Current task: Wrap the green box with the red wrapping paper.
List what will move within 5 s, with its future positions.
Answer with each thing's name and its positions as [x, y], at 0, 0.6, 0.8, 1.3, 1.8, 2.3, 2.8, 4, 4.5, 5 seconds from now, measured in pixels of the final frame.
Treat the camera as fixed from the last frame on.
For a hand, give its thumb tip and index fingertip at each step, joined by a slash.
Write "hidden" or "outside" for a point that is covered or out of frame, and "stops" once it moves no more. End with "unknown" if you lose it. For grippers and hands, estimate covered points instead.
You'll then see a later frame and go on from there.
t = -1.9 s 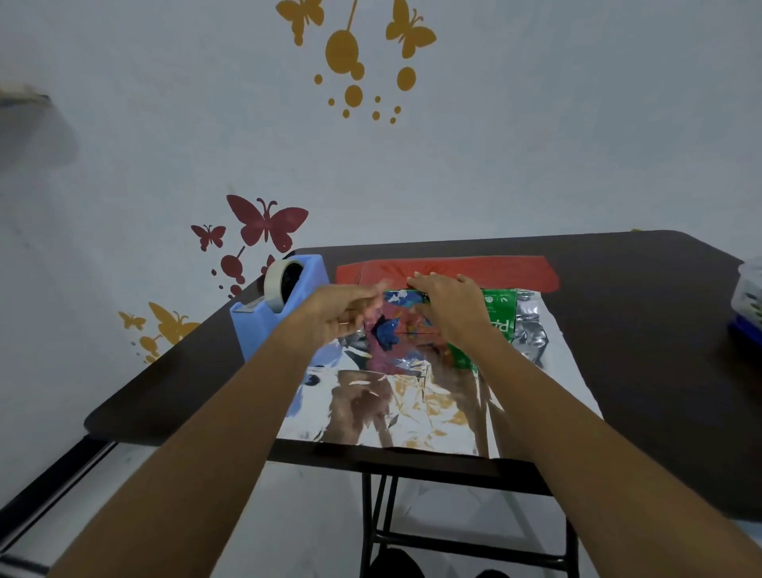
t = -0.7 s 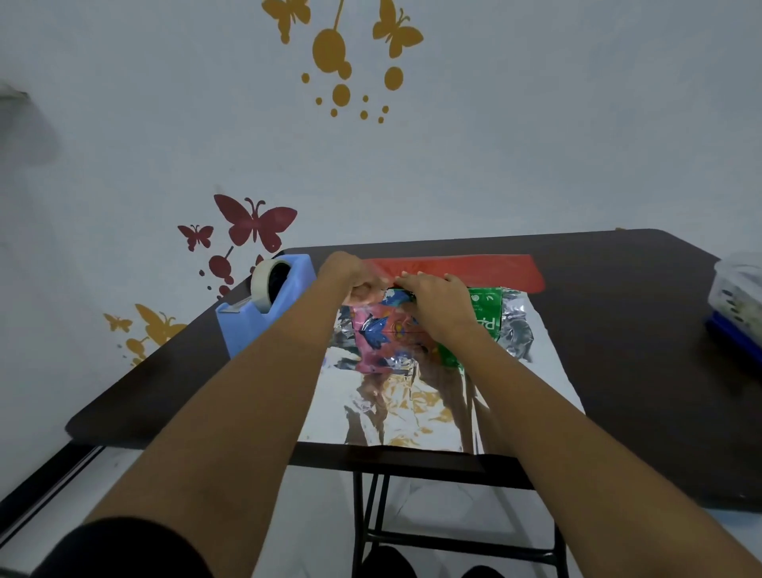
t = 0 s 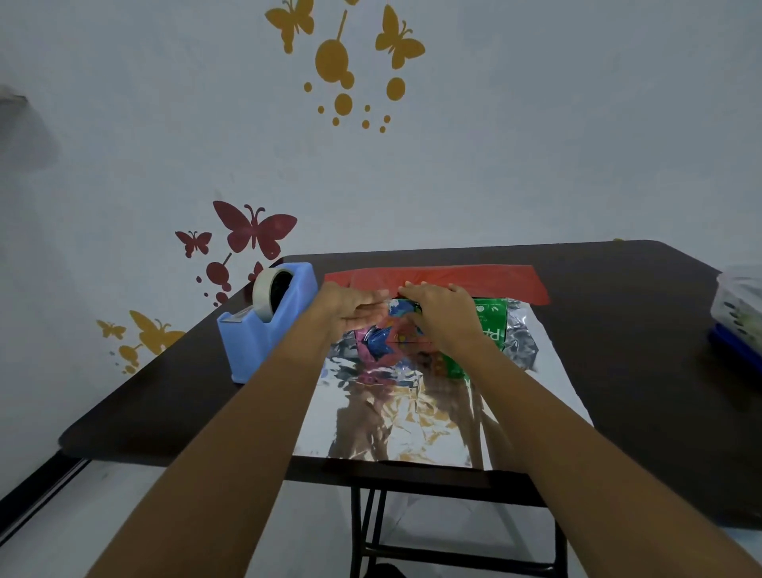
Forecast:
piece of clear tape: hidden hidden hidden hidden hidden hidden hidden [236, 372] [370, 285] [466, 294]
left hand: [388, 294]/[386, 304] [384, 302]/[361, 310] [384, 306]/[365, 327] [389, 295]/[384, 294] [373, 304]/[378, 287] [246, 312]/[222, 334] [248, 311]/[247, 319] [233, 361]/[233, 364] [362, 294]/[370, 282] [475, 299]/[444, 256]
right hand: [407, 308]/[397, 279] [400, 310]/[397, 277] [397, 313]/[396, 278] [402, 312]/[397, 277] [400, 318]/[402, 274] [228, 342]/[255, 319] [240, 336]/[263, 312] [241, 334]/[263, 310] [365, 260]/[357, 287] [465, 287]/[470, 288]

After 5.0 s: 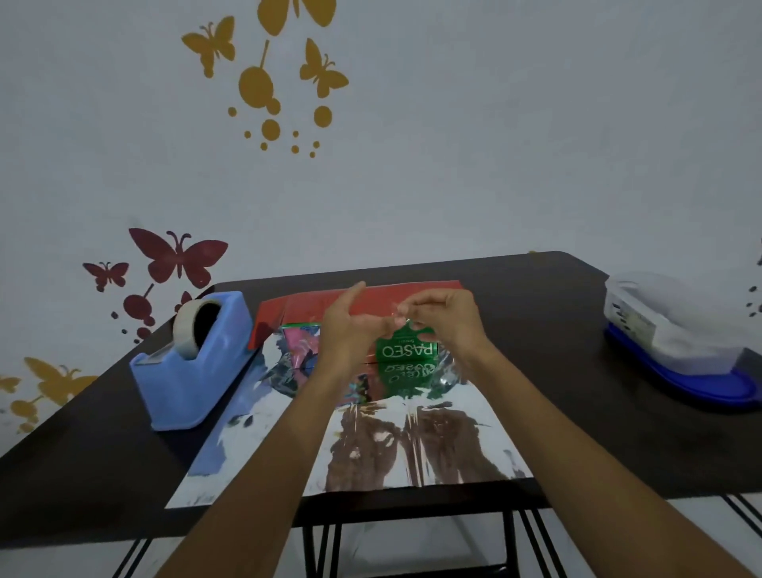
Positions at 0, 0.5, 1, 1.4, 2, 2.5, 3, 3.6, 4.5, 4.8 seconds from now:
piece of clear tape: [398, 313] [405, 306] [403, 305] [404, 303] [413, 316] [411, 317] [409, 316] [398, 323] hidden hidden
left hand: [405, 318]/[374, 278] [403, 307]/[401, 306] [408, 311]/[403, 309] [407, 311]/[404, 314] [408, 315]/[405, 318] [406, 315]/[400, 319] [411, 322]/[400, 325] [398, 335]/[381, 318] [406, 293]/[397, 284] [408, 317]/[406, 307]
right hand: [396, 307]/[400, 308] [410, 300]/[411, 297] [400, 301]/[400, 300] [421, 310]/[420, 295] [422, 318]/[422, 298] stops

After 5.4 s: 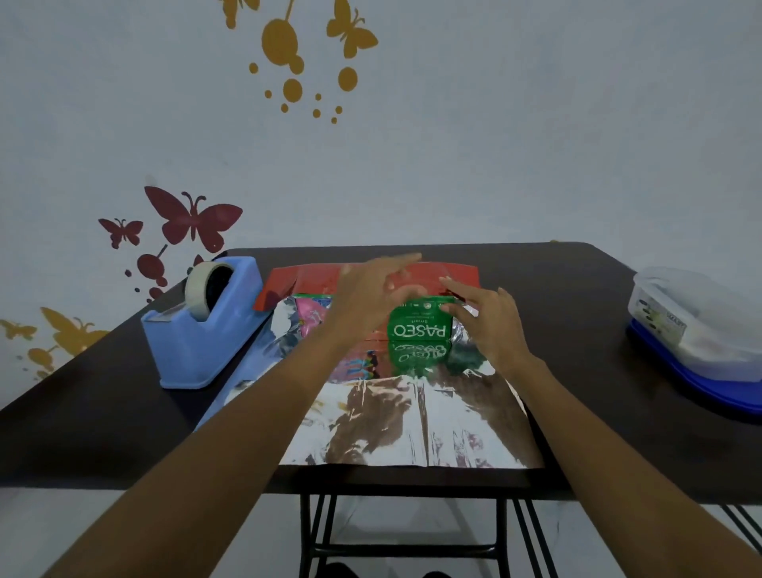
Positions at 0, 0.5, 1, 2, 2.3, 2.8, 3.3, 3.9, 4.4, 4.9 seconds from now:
piece of clear tape: hidden hidden hidden [160, 328] [152, 347] [370, 292] [378, 292] [370, 284] [372, 287] [379, 284]
left hand: [427, 286]/[421, 252] [172, 316]/[143, 336] [179, 307]/[176, 315] [163, 336]/[158, 342] [152, 352]/[149, 347] [362, 297]/[366, 289] [380, 297]/[380, 295] [371, 288]/[369, 286] [371, 287]/[371, 296] [383, 284]/[381, 295]
right hand: [437, 303]/[440, 276] [199, 322]/[216, 301] [164, 335]/[192, 310] [172, 345]/[197, 313] [189, 341]/[198, 312] [388, 266]/[374, 277] [375, 285]/[376, 296] [368, 274]/[366, 283] [398, 289]/[402, 264] [403, 299]/[396, 278]

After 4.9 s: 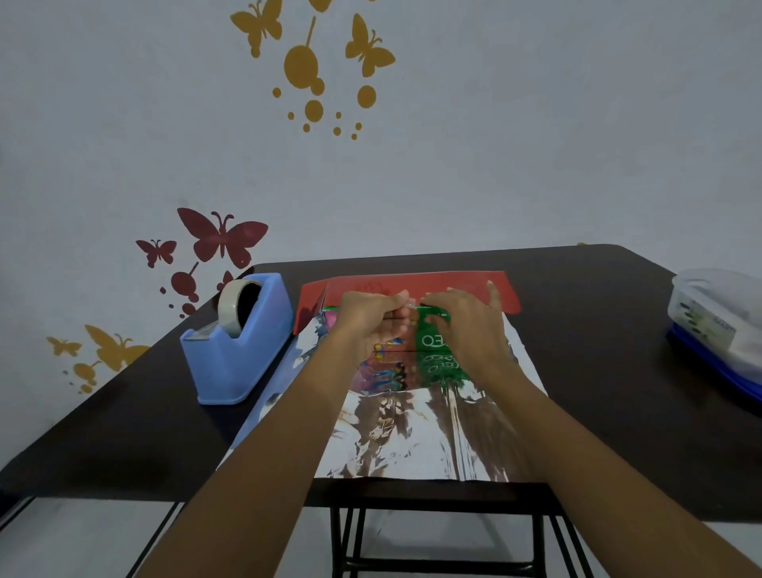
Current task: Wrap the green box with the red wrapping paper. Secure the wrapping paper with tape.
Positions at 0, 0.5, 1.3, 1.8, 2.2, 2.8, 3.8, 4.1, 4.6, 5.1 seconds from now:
red foil wrapping paper: [407, 380] [407, 380] [407, 380] [407, 380] [407, 380] [407, 380] [417, 332] [402, 305] [410, 303] [411, 305]
left hand: [410, 296]/[408, 307] [409, 304]/[406, 309] [410, 310]/[403, 323] [403, 314]/[378, 339] [398, 299]/[389, 295] [379, 394]/[390, 373] [385, 300]/[371, 286] [334, 275]/[336, 267] [350, 274]/[349, 275] [354, 268]/[348, 275]
right hand: [431, 311]/[422, 290] [429, 312]/[422, 290] [428, 310]/[424, 291] [428, 311]/[423, 294] [429, 311]/[424, 292] [430, 317]/[429, 269] [454, 317]/[466, 329] [473, 275]/[486, 274] [478, 249]/[490, 263] [495, 283]/[494, 288]

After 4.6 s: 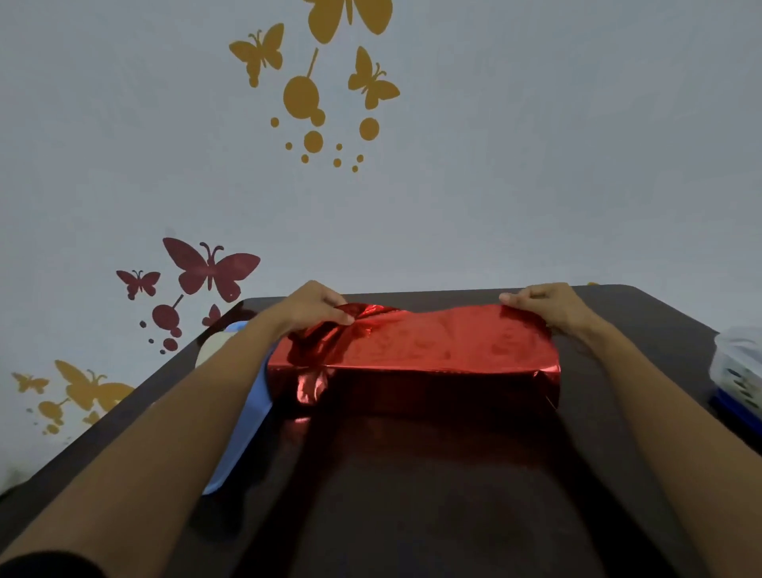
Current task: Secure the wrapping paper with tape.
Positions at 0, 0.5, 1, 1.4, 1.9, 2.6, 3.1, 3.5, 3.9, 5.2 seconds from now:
red foil wrapping paper: [417, 356] [417, 359] [419, 355] [424, 360] [415, 366] [447, 385] [450, 383] [414, 360] [418, 359] [427, 358]
left hand: [350, 322]/[349, 323] [354, 315]/[347, 322] [358, 325]/[356, 325] [354, 328]/[356, 326] [348, 338]/[340, 341] [377, 401]/[370, 399] [379, 380]/[395, 332] [389, 381]/[372, 353] [398, 388]/[388, 342] [286, 323]/[299, 348]
right hand: [495, 299]/[508, 314] [516, 339]/[514, 344] [522, 320]/[534, 330] [532, 299]/[541, 304] [525, 318]/[578, 314] [454, 369]/[464, 372] [453, 367]/[463, 353] [503, 318]/[549, 316] [525, 352]/[536, 355] [412, 389]/[429, 347]

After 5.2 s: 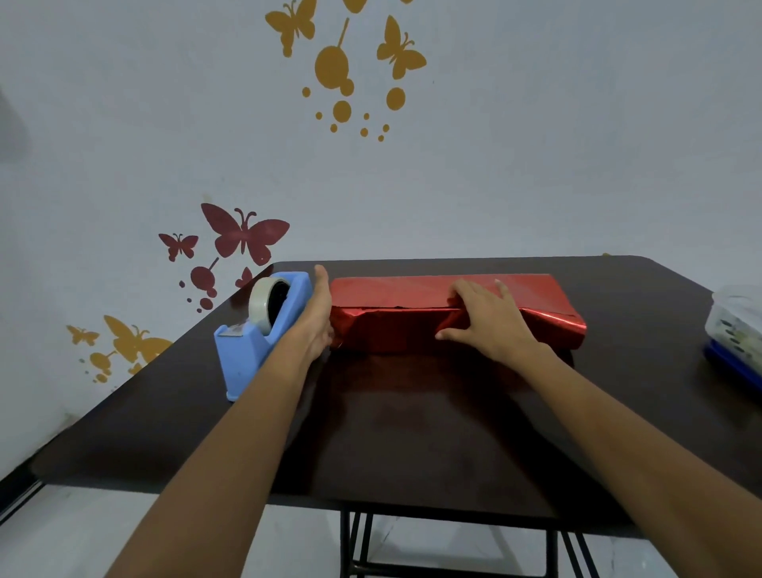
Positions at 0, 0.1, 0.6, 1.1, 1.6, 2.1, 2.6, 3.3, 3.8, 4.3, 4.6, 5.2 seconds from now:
left hand: [324, 271]/[333, 297] [322, 268]/[349, 291] [322, 259]/[344, 293] [423, 322]/[432, 291] [421, 321]/[427, 289] [423, 322]/[428, 283] [426, 320]/[429, 287] [427, 320]/[432, 285] [428, 318]/[433, 285] [428, 321]/[434, 288] [429, 324]/[435, 290] [238, 325]/[215, 352]
right hand: [433, 331]/[449, 297] [435, 333]/[448, 286] [443, 334]/[450, 275] [484, 332]/[480, 283] [477, 331]/[473, 285] [460, 316]/[456, 286] [468, 322]/[473, 284] [470, 326]/[478, 294] [446, 320]/[442, 282] [439, 322]/[438, 275] [436, 322]/[436, 280] [435, 324]/[433, 284]

